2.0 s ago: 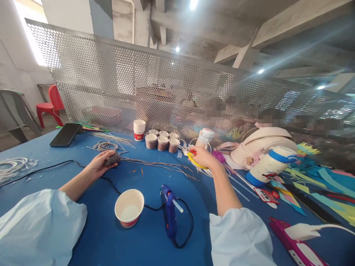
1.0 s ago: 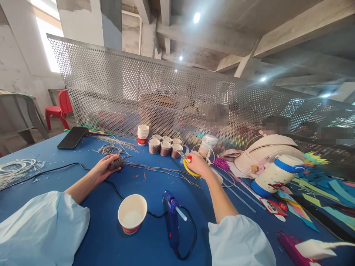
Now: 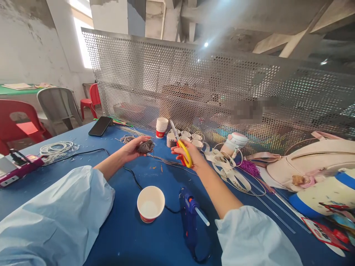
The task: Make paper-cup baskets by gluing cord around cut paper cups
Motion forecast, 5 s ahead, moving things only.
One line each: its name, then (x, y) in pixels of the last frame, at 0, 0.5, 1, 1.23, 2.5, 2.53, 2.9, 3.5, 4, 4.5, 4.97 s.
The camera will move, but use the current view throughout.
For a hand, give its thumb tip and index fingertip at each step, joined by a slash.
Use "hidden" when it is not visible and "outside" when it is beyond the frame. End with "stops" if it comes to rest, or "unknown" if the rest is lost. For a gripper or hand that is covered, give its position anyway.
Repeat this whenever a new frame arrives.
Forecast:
ball of brown cord: (146, 147) (152, 150) (140, 149) (136, 145) (142, 134) (142, 134) (145, 136) (137, 149) (146, 159) (148, 162) (131, 151)
red and yellow scissors: (181, 145) (168, 150) (178, 151) (179, 149) (157, 157) (157, 157) (154, 157) (162, 156) (165, 157) (163, 155) (173, 154)
left hand: (149, 140)/(151, 138) (157, 144)/(156, 142) (145, 142)/(144, 142) (140, 139)/(139, 139) (142, 127)/(145, 128) (142, 127)/(145, 128) (145, 129)/(147, 129) (145, 137)/(141, 141) (155, 147)/(154, 150) (157, 151)/(156, 153) (136, 139)/(137, 142)
right hand: (173, 150)/(175, 142) (160, 155)/(164, 147) (171, 147)/(170, 146) (173, 147)/(174, 144) (158, 159)/(157, 153) (158, 159)/(157, 153) (153, 159)/(154, 154) (159, 158)/(161, 153) (166, 159)/(165, 154) (163, 158)/(164, 152) (171, 156)/(174, 151)

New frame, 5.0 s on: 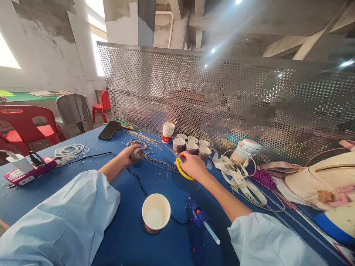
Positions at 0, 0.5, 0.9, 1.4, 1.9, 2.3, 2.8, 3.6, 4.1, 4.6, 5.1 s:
ball of brown cord: (138, 155) (129, 146) (121, 137) (137, 154) (141, 158) (173, 161) (186, 155) (190, 159) (190, 159) (193, 161) (191, 155)
red and yellow scissors: (179, 160) (221, 188) (235, 223) (266, 244) (291, 255) (298, 259) stops
right hand: (177, 162)/(180, 156) (218, 191)/(219, 184) (240, 234)/(230, 211) (276, 258)/(257, 232) (293, 237)/(287, 228) (225, 184)/(218, 170) (191, 154)/(190, 147) (192, 170)/(191, 150) (194, 170)/(195, 155) (194, 170)/(197, 158) (189, 163)/(198, 157)

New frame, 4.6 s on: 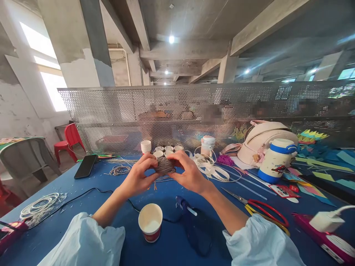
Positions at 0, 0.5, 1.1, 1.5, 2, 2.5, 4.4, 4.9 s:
ball of brown cord: (164, 166) (163, 162) (163, 159) (172, 153) (198, 153) (200, 161) stops
left hand: (159, 172)/(157, 172) (162, 170)/(156, 162) (161, 168)/(157, 159) (158, 172)/(159, 170) (153, 167)/(154, 165) (149, 162)/(149, 160) unknown
right hand: (168, 172)/(166, 162) (163, 167)/(168, 161) (165, 163)/(167, 156) (178, 150)/(179, 152) (195, 150)/(196, 148) (202, 166)/(204, 162) (229, 195)/(229, 193) (228, 194)/(228, 193)

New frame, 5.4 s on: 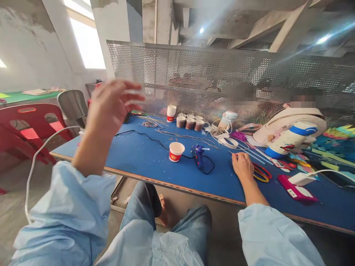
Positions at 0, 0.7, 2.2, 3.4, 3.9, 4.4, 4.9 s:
red and yellow scissors: (257, 171) (257, 171) (253, 167) hidden (187, 159) (183, 162) (180, 165)
red and white paper cup: (176, 151) (178, 152) (173, 139) (167, 135) (166, 135) (163, 138) (160, 134)
left hand: (139, 99)/(142, 99) (180, 161)/(176, 141) (176, 145)/(172, 132) (170, 139)/(167, 131) (167, 135)/(164, 134) (166, 136)/(163, 132) (165, 134)/(159, 130)
right hand: (232, 154)/(235, 153) (196, 159)/(199, 157) (245, 161)/(242, 160) unknown

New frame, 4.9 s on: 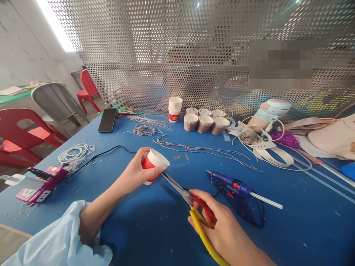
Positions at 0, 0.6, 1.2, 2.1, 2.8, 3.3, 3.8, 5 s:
left hand: (164, 167)/(154, 152) (164, 171)/(155, 151) (163, 172)/(154, 152) (162, 173)/(151, 150) (161, 174)/(152, 152) (161, 174)/(154, 153) (162, 174)/(154, 153) (163, 172)/(158, 158)
right hand: (188, 216)/(187, 196) (190, 214)/(188, 197) (188, 211)/(188, 200) (187, 213)/(188, 203) (188, 212)/(188, 208) stops

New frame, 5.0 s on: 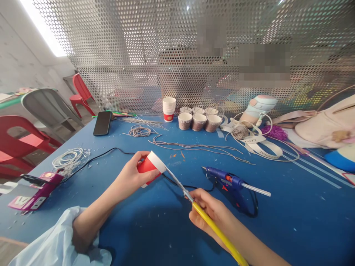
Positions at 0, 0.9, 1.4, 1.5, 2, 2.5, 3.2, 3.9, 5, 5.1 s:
red and yellow scissors: (192, 202) (192, 201) (191, 201) (191, 201) (191, 208) (189, 211) (191, 201) (191, 200) (190, 203) (190, 203)
red and white paper cup: (150, 168) (151, 166) (152, 167) (152, 167) (159, 173) (156, 175) (151, 168) (152, 169) stops
left hand: (159, 170)/(153, 157) (157, 171)/(151, 156) (157, 172)/(151, 157) (158, 172)/(152, 157) (160, 169)/(154, 154) (162, 171)/(153, 155) (158, 170)/(150, 147) (155, 171)/(153, 148) (156, 172)/(156, 149) (156, 172)/(156, 149)
right hand: (186, 208)/(186, 205) (186, 210)/(187, 206) (186, 210)/(188, 206) (185, 211)/(187, 206) (202, 205)/(180, 213) (181, 224)/(183, 213) (186, 211)/(186, 203) (186, 209)/(186, 203) (185, 209)/(187, 203) (185, 210)/(187, 206)

